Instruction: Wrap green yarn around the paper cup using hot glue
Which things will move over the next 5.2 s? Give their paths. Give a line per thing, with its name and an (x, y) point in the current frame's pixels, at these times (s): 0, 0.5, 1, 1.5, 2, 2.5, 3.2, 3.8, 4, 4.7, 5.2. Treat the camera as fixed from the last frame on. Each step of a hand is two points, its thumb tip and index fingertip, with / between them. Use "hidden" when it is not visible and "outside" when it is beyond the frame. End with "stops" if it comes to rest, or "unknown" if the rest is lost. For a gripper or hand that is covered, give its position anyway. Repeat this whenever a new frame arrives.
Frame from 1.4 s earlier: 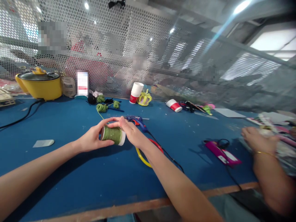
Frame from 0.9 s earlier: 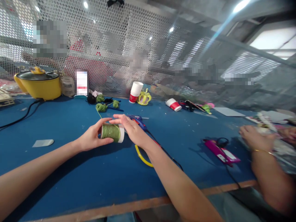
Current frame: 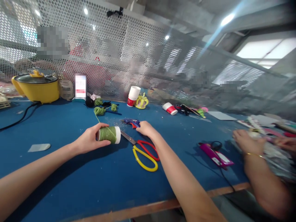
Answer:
paper cup wrapped in green yarn: (109, 134) (107, 132) (105, 130) (105, 130) (103, 129) (105, 130) (107, 132) (106, 131) (105, 130) (107, 131) (105, 129)
blue hot glue gun: (134, 123) (137, 114) (132, 124) (132, 125) (130, 128) (132, 125) stops
left hand: (109, 142)/(109, 127) (108, 133)/(107, 125) (107, 131)/(105, 122) (106, 129)/(104, 123) (104, 127)/(102, 122) (106, 132)/(104, 123) (106, 137)/(107, 124) (106, 135)/(106, 123) (106, 132)/(104, 122) (107, 138)/(109, 125) (106, 133)/(104, 122)
right hand: (136, 127)/(137, 127) (133, 124)/(134, 124) (128, 131)/(129, 132) (128, 132)/(130, 135) (128, 135)/(129, 136) (128, 133)/(130, 133) stops

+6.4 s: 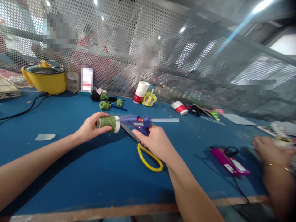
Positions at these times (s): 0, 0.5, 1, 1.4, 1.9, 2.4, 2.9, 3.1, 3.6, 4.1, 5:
paper cup wrapped in green yarn: (110, 124) (110, 124) (110, 124) (110, 127) (109, 126) (112, 128) (114, 131) (114, 131) (116, 132) (115, 127) (114, 132)
blue hot glue gun: (138, 122) (148, 109) (138, 117) (144, 121) stops
right hand: (134, 129)/(136, 130) (143, 113)/(143, 119) (137, 116)/(140, 119) (112, 125)/(114, 127) (116, 123)/(116, 127) (120, 115)/(119, 111) (119, 116)/(119, 112) (120, 117)/(121, 113) (120, 119)/(122, 116) (121, 118)/(122, 115) (118, 121)/(119, 117)

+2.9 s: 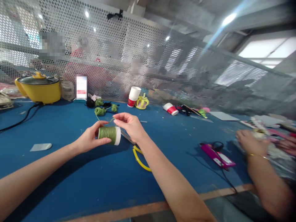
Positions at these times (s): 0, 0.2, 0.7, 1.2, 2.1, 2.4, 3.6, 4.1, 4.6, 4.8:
blue hot glue gun: (135, 123) (135, 123) (135, 123) (135, 123) (135, 123) (135, 123) (135, 123) (137, 113) (136, 122) (135, 124)
left hand: (110, 139)/(109, 124) (110, 141)/(109, 124) (110, 143)/(110, 126) (110, 139)/(109, 124) (111, 139)/(110, 129) (112, 143)/(111, 128) (111, 147)/(111, 132) (110, 142)/(111, 126) (108, 139)/(110, 126) (107, 138)/(110, 125)
right hand: (114, 121)/(113, 117) (115, 122)/(115, 118) (115, 124)/(116, 120) (115, 122)/(117, 119) (113, 125)/(114, 122) (113, 126)/(114, 121) (135, 115)/(137, 118) (137, 122)/(138, 117) (131, 130)/(133, 135) (130, 132)/(133, 138)

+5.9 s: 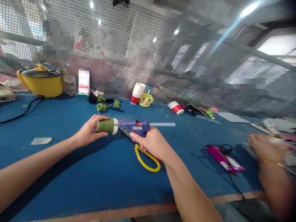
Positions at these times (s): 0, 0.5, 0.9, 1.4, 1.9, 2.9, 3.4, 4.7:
blue hot glue gun: (137, 126) (136, 127) (137, 125) (137, 124) (136, 125) (136, 123) (144, 106) (140, 120)
right hand: (131, 133)/(135, 140) (131, 134)/(135, 140) (132, 131)/(134, 137) (131, 130)/(133, 135) (130, 133)/(135, 139) (132, 130)/(133, 134) (140, 110)/(140, 115) (118, 127)/(120, 128)

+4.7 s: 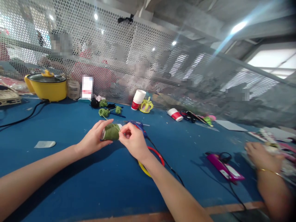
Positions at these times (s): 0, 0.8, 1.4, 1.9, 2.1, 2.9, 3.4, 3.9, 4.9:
paper cup wrapped in green yarn: (112, 132) (116, 140) (117, 137) (114, 138) (114, 138) (114, 142) (114, 143) (113, 140) (111, 136)
left hand: (112, 140)/(114, 121) (114, 148)/(115, 131) (115, 146)/(114, 129) (116, 142)/(113, 132) (116, 143)/(113, 131) (116, 147)/(117, 129) (115, 149)/(118, 135) (113, 147)/(117, 134) (109, 142)/(115, 131)
right hand: (121, 133)/(122, 133) (123, 127)/(123, 122) (123, 127)/(123, 123) (120, 129)/(121, 124) (120, 128)/(121, 124) (118, 133)/(118, 125) (122, 130)/(121, 123) (138, 128)/(140, 125) (133, 136)/(136, 141)

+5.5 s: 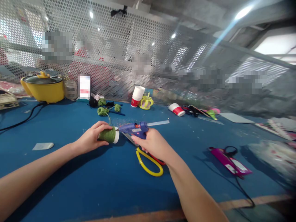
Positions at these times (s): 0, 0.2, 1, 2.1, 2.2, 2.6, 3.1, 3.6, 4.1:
blue hot glue gun: (136, 129) (135, 130) (135, 128) (134, 130) (134, 130) (135, 127) (135, 125) (142, 116) (136, 125)
left hand: (109, 141)/(113, 129) (109, 140)/(112, 128) (108, 141)/(112, 129) (109, 138)/(108, 125) (109, 138)/(109, 125) (110, 141)/(113, 129) (109, 141)/(113, 129) (109, 138)/(111, 126) (109, 139)/(113, 128)
right hand: (133, 136)/(137, 142) (132, 138)/(135, 142) (132, 136)/(135, 141) (132, 137)/(134, 141) (132, 136)/(134, 139) (131, 134)/(133, 137) (132, 133)/(134, 138) (139, 118)/(140, 124) (137, 124)/(139, 126)

